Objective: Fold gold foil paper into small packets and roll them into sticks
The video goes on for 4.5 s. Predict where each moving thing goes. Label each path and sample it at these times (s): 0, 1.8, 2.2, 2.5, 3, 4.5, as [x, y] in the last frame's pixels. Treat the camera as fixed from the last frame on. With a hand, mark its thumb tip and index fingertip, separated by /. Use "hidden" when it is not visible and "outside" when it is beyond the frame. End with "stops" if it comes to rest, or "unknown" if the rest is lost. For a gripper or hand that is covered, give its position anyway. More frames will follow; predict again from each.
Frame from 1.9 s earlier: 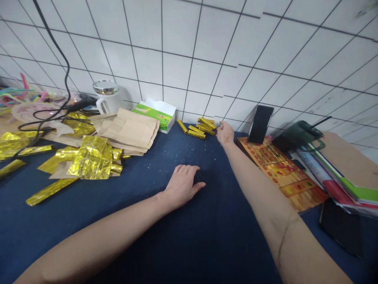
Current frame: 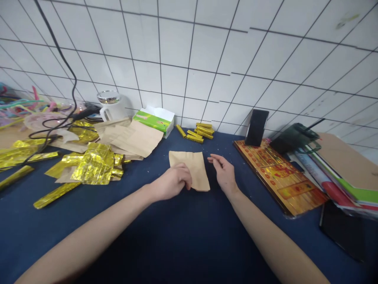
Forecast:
gold foil sheet with brown backing: [193, 171] [199, 151] [189, 161] [197, 174] [199, 175] [198, 177]
brown paper sheet: [190, 169] [137, 124] stops
right hand: [213, 160]/[209, 155] [212, 162]/[209, 166] [206, 171]/[201, 170] [207, 192]/[203, 194] [210, 188]/[208, 193] [210, 185]/[208, 186]

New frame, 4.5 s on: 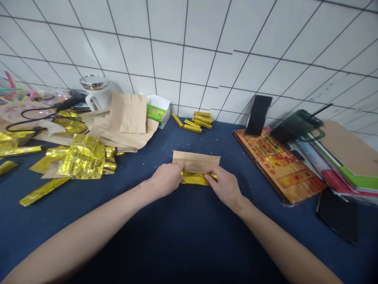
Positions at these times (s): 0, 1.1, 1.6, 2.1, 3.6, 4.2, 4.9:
left hand: [180, 176]/[182, 171] [206, 217]/[209, 186] [209, 227]/[208, 186] [211, 220]/[209, 181] [202, 205]/[196, 173] [186, 174]/[184, 168] [185, 171]/[182, 173]
right hand: [209, 176]/[206, 176] [213, 169]/[211, 170] [194, 210]/[195, 178] [197, 201]/[200, 170] [199, 195]/[200, 170] [199, 194]/[200, 171] [201, 193]/[201, 171]

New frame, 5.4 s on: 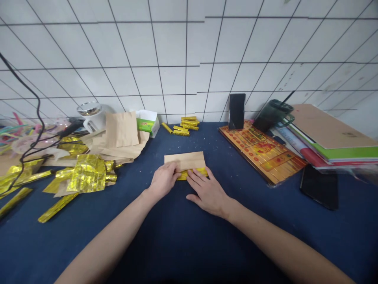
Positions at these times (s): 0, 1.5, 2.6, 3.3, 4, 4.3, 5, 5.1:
left hand: [177, 174]/[176, 174] [196, 198]/[192, 175] [190, 195]/[185, 171] [198, 200]/[196, 173] [201, 203]/[189, 174] [201, 204]/[188, 175] [196, 203]/[192, 177] [194, 203]/[192, 177]
right hand: [187, 197]/[186, 179] [193, 198]/[194, 173] [188, 203]/[189, 175] [188, 203]/[188, 176] [189, 202]/[189, 176] [191, 199]/[195, 174] [183, 213]/[186, 182] [183, 214]/[187, 181]

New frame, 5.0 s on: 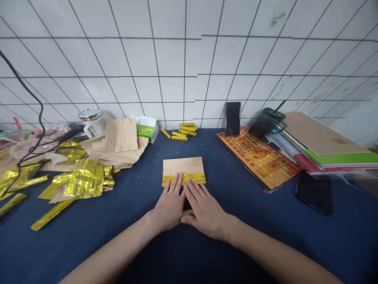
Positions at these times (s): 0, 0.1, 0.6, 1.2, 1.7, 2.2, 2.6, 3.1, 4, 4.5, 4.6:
gold foil sheet with brown backing: [184, 170] [183, 171] [183, 171] [184, 172] [183, 171] [192, 174] [196, 179] [195, 179] [197, 180] stops
left hand: [193, 209]/[189, 182] [192, 209]/[190, 182] [196, 213]/[188, 180] [179, 196]/[170, 172] [205, 220]/[196, 184] [198, 214]/[194, 188] [186, 194]/[189, 189] [183, 192]/[187, 187] [188, 179]/[188, 171] [193, 186]/[191, 169] [192, 186]/[191, 169]
right hand: [180, 219]/[183, 187] [180, 220]/[184, 187] [189, 205]/[194, 183] [190, 206]/[194, 183] [191, 206]/[194, 183] [192, 211]/[195, 196] [183, 230]/[188, 213] [181, 226]/[182, 209] [180, 228]/[183, 208] [183, 250]/[186, 224] [182, 237]/[187, 227]

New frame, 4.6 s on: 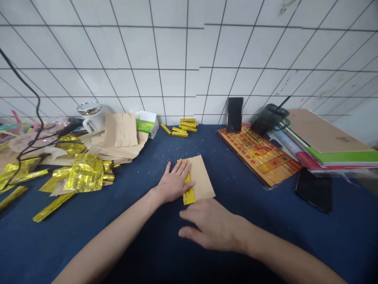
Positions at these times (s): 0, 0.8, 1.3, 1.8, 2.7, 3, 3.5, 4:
left hand: [191, 182]/[191, 165] [190, 175]/[186, 159] [188, 179]/[189, 179] [191, 185]/[192, 168] [192, 185]/[190, 165] [189, 175]/[186, 158] [188, 179]/[186, 180] [185, 184]/[187, 181]
right hand: [181, 231]/[186, 221] [184, 231]/[186, 201] [184, 231]/[186, 200] [183, 230]/[185, 202] [179, 237]/[181, 208] [179, 238]/[181, 209] [172, 254]/[171, 218] [204, 196]/[190, 191]

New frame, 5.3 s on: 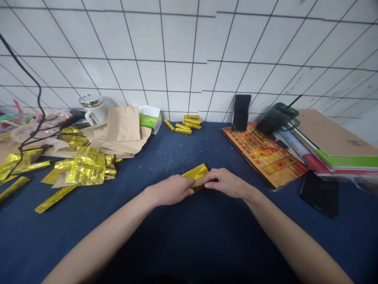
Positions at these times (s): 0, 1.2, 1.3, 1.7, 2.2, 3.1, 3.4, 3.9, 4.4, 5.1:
gold foil sheet with brown backing: [195, 177] [193, 182] [193, 182] [195, 181] [196, 180] [191, 178] [189, 177] stops
left hand: [191, 191]/[192, 192] [185, 188]/[190, 185] [185, 188]/[190, 184] [186, 188]/[190, 184] [185, 187]/[190, 184] [187, 184]/[187, 179] [188, 180]/[185, 161] [187, 182]/[190, 166] [184, 181]/[188, 169] [187, 190]/[190, 171]
right hand: [205, 185]/[198, 186] [201, 181]/[199, 179] [202, 181]/[199, 178] [203, 176]/[205, 171] [206, 172]/[209, 173] [196, 162]/[196, 162] [193, 159]/[192, 159] stops

